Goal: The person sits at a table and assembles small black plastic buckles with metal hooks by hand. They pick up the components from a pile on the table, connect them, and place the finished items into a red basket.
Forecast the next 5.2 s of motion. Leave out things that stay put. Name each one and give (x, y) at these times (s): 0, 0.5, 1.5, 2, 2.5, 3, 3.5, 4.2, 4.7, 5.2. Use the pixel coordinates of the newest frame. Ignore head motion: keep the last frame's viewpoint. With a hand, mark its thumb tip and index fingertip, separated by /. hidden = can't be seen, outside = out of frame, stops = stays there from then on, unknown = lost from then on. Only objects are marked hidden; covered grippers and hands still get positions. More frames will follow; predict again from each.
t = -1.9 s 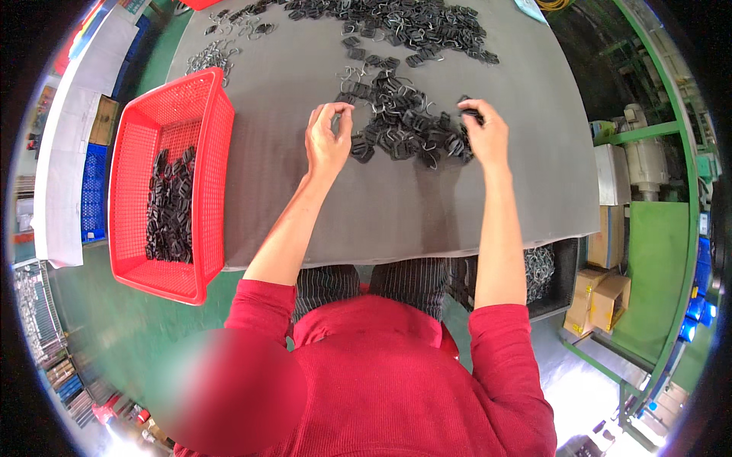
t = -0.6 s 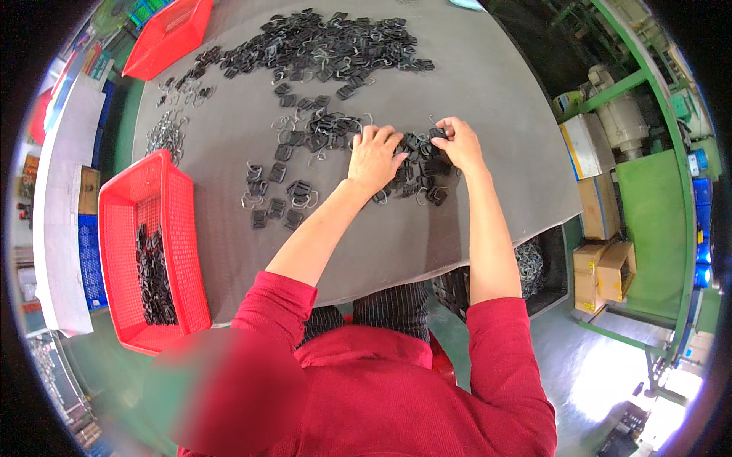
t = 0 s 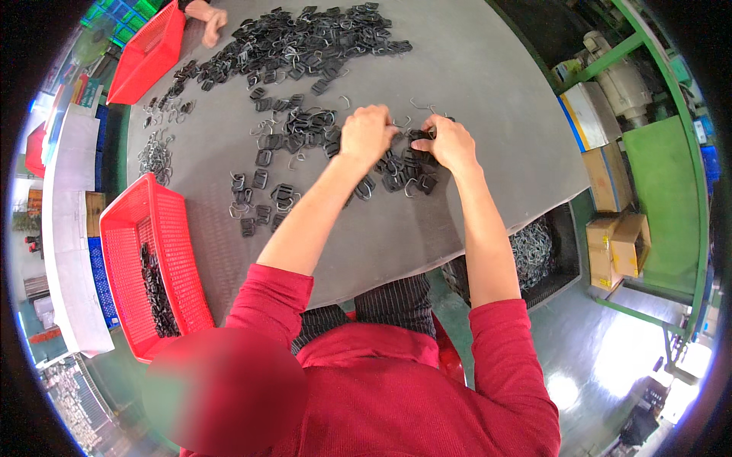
black plastic buckle: hidden (431, 159) (431, 159) (440, 139) (419, 139) (405, 146) (392, 147) (376, 153) hidden hidden
handful of black plastic buckles: (421, 136) (446, 124) (490, 154) (476, 146) (458, 136) (445, 142) (416, 151) (406, 159) (414, 139) (366, 150)
handful of black plastic buckles: hidden hidden hidden (318, 119) (377, 163) (364, 142) (359, 141) (337, 134) (355, 126) (326, 138)
left hand: (396, 129)/(383, 120) (358, 127)/(336, 124) (442, 141)/(427, 131) (324, 93)/(333, 100) (399, 137)/(408, 150) (391, 145)/(393, 143) (380, 144)/(382, 133) (356, 128)/(347, 122) (359, 129)/(350, 122) (298, 140)/(301, 146)
right hand: (415, 145)/(427, 134) (453, 119)/(455, 123) (478, 131)/(478, 132) (447, 139)/(448, 138) (429, 136)/(430, 128) (415, 145)/(413, 136) (400, 152)/(394, 141) (381, 154)/(379, 146) (395, 121)/(399, 122) (352, 149)/(363, 140)

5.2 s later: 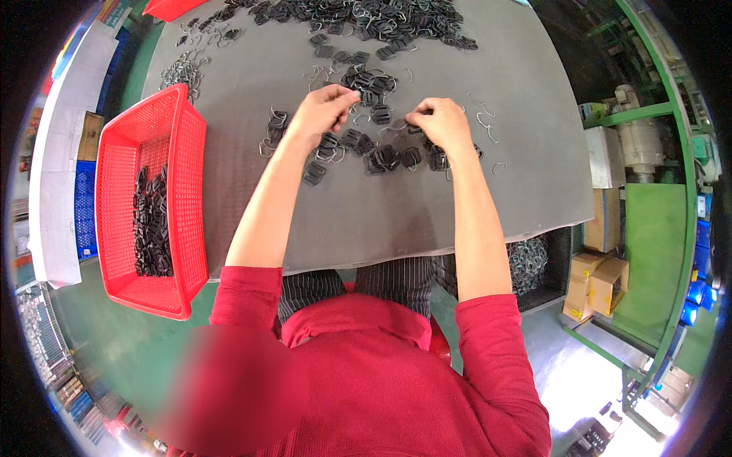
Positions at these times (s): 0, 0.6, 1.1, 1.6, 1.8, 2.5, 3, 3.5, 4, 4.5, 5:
handful of black plastic buckles: (416, 126) (455, 138) (381, 128) (116, 215) hidden hidden hidden hidden hidden hidden hidden
handful of black plastic buckles: (382, 102) (343, 108) hidden hidden hidden hidden hidden hidden hidden hidden hidden
handful of black plastic buckles: hidden hidden hidden hidden hidden (253, 110) (261, 122) (286, 160) (296, 151) (274, 169) (281, 200)
handful of black plastic buckles: hidden hidden hidden hidden hidden (338, 86) (333, 128) (330, 115) (325, 113) (357, 127) (333, 134)
left hand: (358, 95)/(357, 102) (365, 113)/(359, 114) (357, 140)/(343, 128) (113, 239)/(104, 239) (139, 198)/(136, 193) (269, 103)/(267, 112) (272, 103)/(268, 118) (294, 166)/(277, 164) (313, 148)/(293, 146) (289, 162)/(292, 160) (291, 199)/(277, 195)
right hand: (405, 120)/(415, 116) (447, 109)/(442, 107) (379, 128)/(390, 125) (114, 226)/(118, 189) (194, 116)/(198, 91) (319, 93)/(335, 87) (307, 109)/(311, 110) (309, 99)/(312, 101) (317, 119)/(323, 114) (342, 144)/(349, 127) (339, 150)/(336, 123)

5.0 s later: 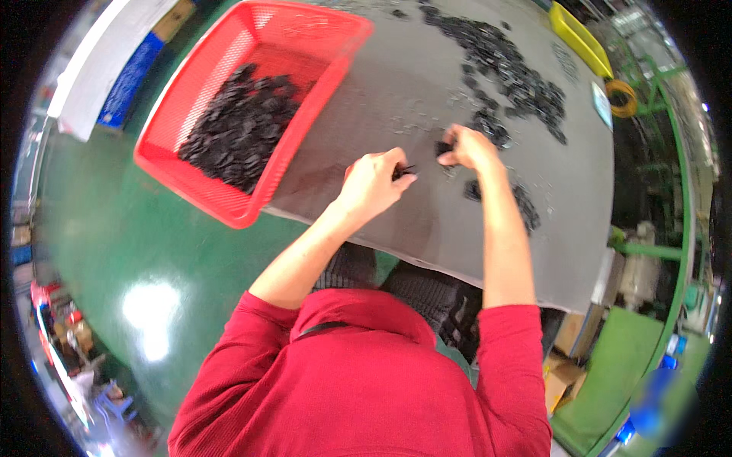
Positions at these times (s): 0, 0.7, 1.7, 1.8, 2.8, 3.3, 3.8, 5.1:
handful of black plastic buckles: hidden hidden (440, 152) (441, 140) (470, 186) (430, 139) (439, 125) (449, 194)
left hand: (412, 177)/(398, 167) (432, 231)/(440, 210) (453, 142)/(450, 144) (458, 145)/(452, 143) (474, 194)/(471, 179) (436, 123)/(444, 130) (446, 129)/(433, 116) (453, 199)/(450, 191)
right hand: (442, 164)/(449, 141) (234, 71)/(272, 16) (516, 193)/(522, 188) (519, 193)/(524, 189) (496, 180)/(507, 176) (526, 189)/(530, 186) (497, 178)/(507, 177) (539, 210)/(541, 207)

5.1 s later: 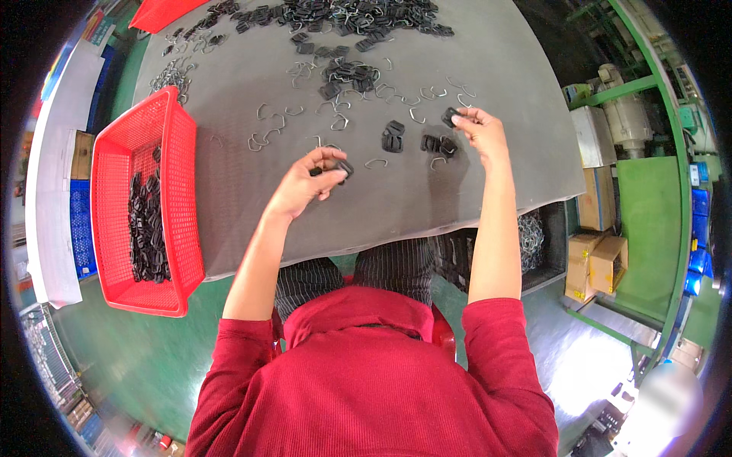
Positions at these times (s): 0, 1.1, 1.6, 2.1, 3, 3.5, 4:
handful of black plastic buckles: (336, 170) (388, 130) (388, 123) (204, 115) hidden hidden hidden
handful of black plastic buckles: (451, 117) (463, 118) (443, 147) (447, 147) (365, 85) hidden hidden
left hand: (341, 174)/(338, 166) (398, 127)/(386, 130) (401, 102)/(398, 105) (216, 113)/(208, 111) (432, 160)/(431, 136) (122, 245)/(118, 241) (312, 49)/(300, 34)
right hand: (456, 118)/(460, 112) (467, 117)/(471, 124) (445, 146)/(454, 142) (446, 148)/(458, 145) (344, 61)/(338, 55) (120, 191)/(119, 164) (372, 59)/(364, 44)

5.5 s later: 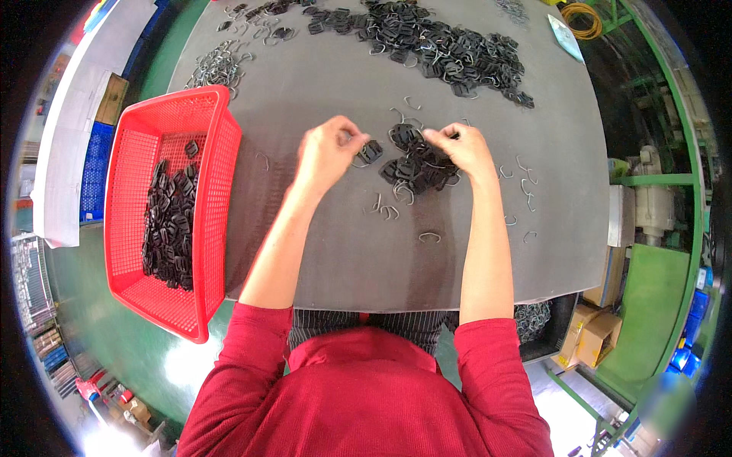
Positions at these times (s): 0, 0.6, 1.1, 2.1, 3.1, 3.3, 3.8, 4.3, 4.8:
handful of black plastic buckles: (344, 138) (361, 142) (392, 130) (399, 134) (381, 159) (377, 164) (388, 176) (365, 213) hidden
handful of black plastic buckles: hidden (495, 171) (454, 147) (506, 183) (437, 157) (455, 167) (456, 197) (378, 208) hidden
left hand: (362, 142)/(350, 135) (371, 145)/(369, 141) (398, 140)/(385, 131) (404, 141)/(390, 131) (402, 175)/(389, 148) (386, 169)/(384, 152) (397, 186)/(386, 175) (345, 179)/(368, 186) (128, 242)/(122, 235)
right hand: (425, 138)/(436, 141) (486, 151)/(481, 154) (447, 155)/(453, 141) (489, 161)/(495, 170) (427, 165)/(441, 148) (457, 164)/(457, 156) (434, 200)/(445, 194) (370, 219)/(385, 186) (478, 143)/(499, 127)

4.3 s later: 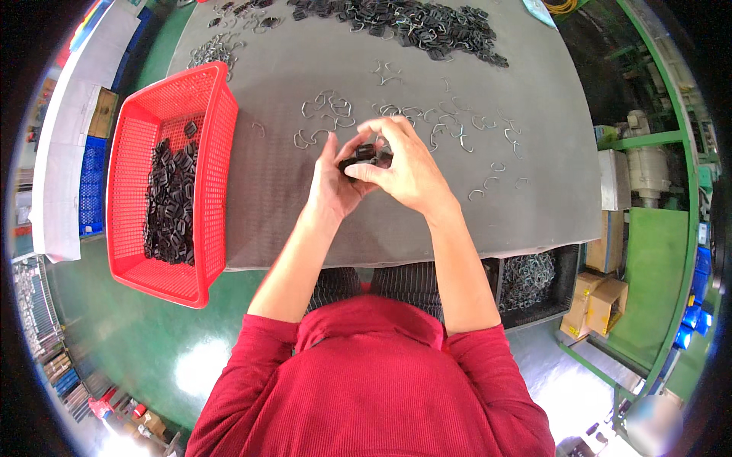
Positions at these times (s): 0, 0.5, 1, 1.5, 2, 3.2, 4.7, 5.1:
bunch of metal hooks: (395, 118) (395, 118) (353, 110) (406, 152) (432, 165) hidden hidden hidden
pile of black buckles and hooks: hidden hidden hidden hidden (491, 55) (478, 35) (400, 123) (351, 120)
left hand: (338, 133)/(361, 138) (131, 203)/(125, 198) (295, 128)/(270, 108) (408, 122)/(412, 99) (261, 129)/(273, 105) (382, 103)/(388, 103) (346, 185)/(356, 172) outside
right hand: (364, 161)/(376, 132) (463, 103)/(481, 89) (389, 113)/(387, 86) (415, 115)/(425, 95) (378, 147)/(384, 122) (504, 38)/(515, 37) (467, 107)/(470, 96) (365, 111)/(365, 101)

